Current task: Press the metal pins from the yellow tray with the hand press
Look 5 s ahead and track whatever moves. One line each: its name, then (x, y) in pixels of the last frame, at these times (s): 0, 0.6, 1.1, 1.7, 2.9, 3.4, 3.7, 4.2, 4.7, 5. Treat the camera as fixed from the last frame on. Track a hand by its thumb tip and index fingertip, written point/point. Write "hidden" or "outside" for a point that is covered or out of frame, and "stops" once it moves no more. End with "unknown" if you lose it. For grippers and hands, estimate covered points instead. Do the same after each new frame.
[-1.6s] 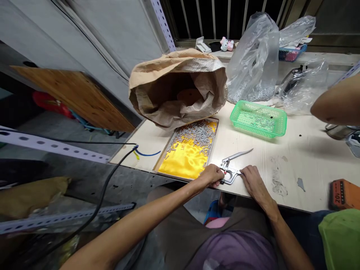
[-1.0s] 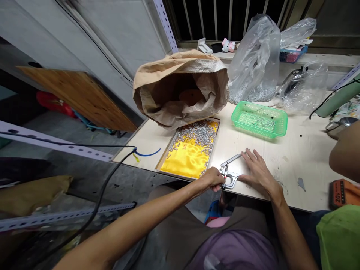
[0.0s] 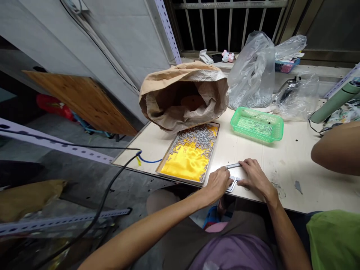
silver hand press pliers: (235, 175) (231, 176) (231, 176) (232, 178) (238, 178) (244, 175) (244, 172) (244, 166) (243, 168) (232, 169)
left hand: (229, 176)/(226, 177) (223, 182)/(220, 189) (221, 185)/(221, 189) (220, 185)/(221, 188) (234, 186)/(235, 177) (245, 178)/(240, 172) (245, 174)/(240, 170) (244, 173)/(240, 159) (243, 169)/(239, 151) (208, 119)/(199, 107)
right hand: (237, 180)/(236, 162) (237, 181)/(237, 161) (242, 171)/(239, 161) (237, 183)/(240, 164) (241, 184)/(244, 168) (245, 177)/(245, 170) unknown

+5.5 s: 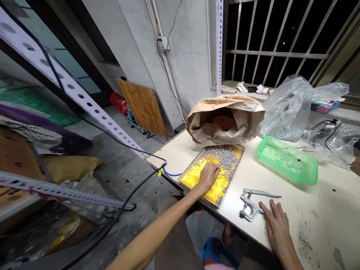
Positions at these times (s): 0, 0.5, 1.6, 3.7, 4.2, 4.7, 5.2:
silver hand press pliers: (252, 204) (252, 204) (252, 204) (252, 194) (251, 199) (258, 204) (263, 208)
small metal pin: hidden hidden (215, 170) hidden hidden (239, 208) hidden
left hand: (218, 169)/(219, 172) (221, 172)/(221, 174) (216, 166)/(217, 171) (239, 219)/(245, 211) (238, 227)/(246, 223) (240, 208)/(239, 210) (243, 201)/(243, 203)
right hand: (267, 215)/(259, 203) (267, 216)/(262, 203) (214, 163)/(215, 167) (245, 208)/(242, 208) (252, 208)/(246, 208) (278, 215)/(277, 219) (281, 220)/(281, 226)

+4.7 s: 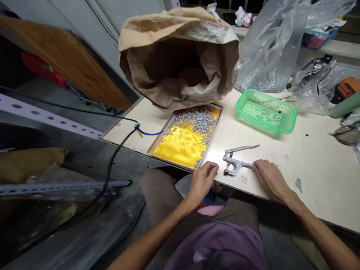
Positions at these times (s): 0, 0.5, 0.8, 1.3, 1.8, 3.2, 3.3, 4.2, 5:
silver hand press pliers: (237, 160) (242, 163) (257, 164) (257, 168) (252, 168) (244, 167) (245, 166) (244, 168) (246, 173)
small metal pin: (217, 168) hidden hidden hidden (239, 166) (238, 177) (238, 176) (235, 172) (233, 176)
left hand: (217, 168)/(218, 169) (221, 161)/(222, 162) (223, 172)/(227, 174) (257, 106)/(259, 109) (240, 166)/(235, 168) (236, 179)/(238, 182) (236, 182)/(239, 186) (233, 175)/(235, 176) (230, 179)/(233, 181)
right hand: (254, 166)/(254, 169) (257, 170)/(256, 174) (270, 176)/(269, 178) (268, 177)/(266, 180) (263, 175)/(260, 175) (254, 156)/(249, 158) (251, 155)/(250, 158) (252, 155)/(249, 158) (249, 182)/(254, 156)

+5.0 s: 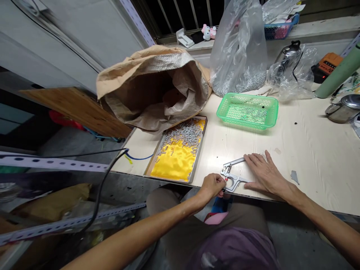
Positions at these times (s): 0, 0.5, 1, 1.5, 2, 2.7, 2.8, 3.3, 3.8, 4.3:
silver hand press pliers: (233, 175) (238, 175) (240, 168) (224, 166) (218, 166) (218, 171) (218, 171) (218, 171) stops
left hand: (223, 184)/(225, 185) (234, 183)/(236, 167) (239, 172)/(237, 166) (243, 184)/(243, 169) (190, 166)/(195, 163) (185, 155)/(188, 158) (185, 156)/(188, 158) (212, 175)/(213, 177) (214, 177)/(214, 182) (213, 180)/(212, 184)
right hand: (243, 183)/(242, 156) (244, 179)/(238, 165) (244, 169)/(242, 166) (240, 159)/(237, 148) (214, 171)/(215, 174) (221, 127)/(217, 125) (235, 111)/(232, 108) (232, 178)/(233, 179) (233, 177)/(234, 179) (233, 177)/(235, 179)

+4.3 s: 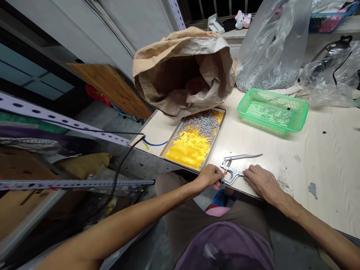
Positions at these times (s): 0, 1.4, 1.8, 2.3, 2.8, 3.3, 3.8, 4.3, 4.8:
silver hand press pliers: (233, 169) (235, 169) (245, 170) (236, 163) (231, 165) (232, 164) (235, 161) (234, 169) (232, 167)
left hand: (224, 175)/(222, 179) (230, 173)/(228, 169) (245, 175)/(247, 166) (245, 175)/(250, 169) (256, 187)/(258, 180) (248, 188)/(249, 189) (250, 185)/(254, 185) (205, 143)/(206, 146) (207, 141)/(206, 144)
right hand: (245, 176)/(247, 178) (248, 174)/(248, 163) (247, 175)/(248, 169) (252, 168)/(252, 160) (240, 158)/(238, 157) (225, 167)/(224, 172) (209, 165)/(208, 170) (272, 107)/(269, 104) (238, 174)/(234, 168)

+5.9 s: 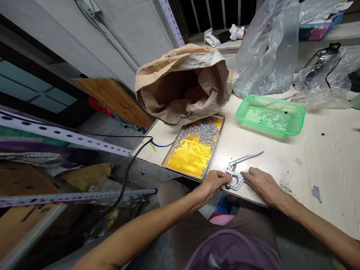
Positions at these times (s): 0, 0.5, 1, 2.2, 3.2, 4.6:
silver hand press pliers: (237, 173) (237, 173) (236, 176) (253, 179) (234, 176) (233, 173)
small metal pin: (232, 178) (230, 180) (229, 183) hidden hidden (268, 110)
left hand: (235, 177)/(231, 180) (231, 180)/(229, 183) (229, 183)/(227, 186) (250, 183)/(249, 175) (263, 207)/(260, 193) (218, 169)/(221, 170)
right hand: (246, 179)/(243, 179) (248, 179)/(244, 179) (249, 185)/(247, 158) (256, 180)/(257, 179) (232, 176)/(232, 178) (262, 112)/(259, 111)

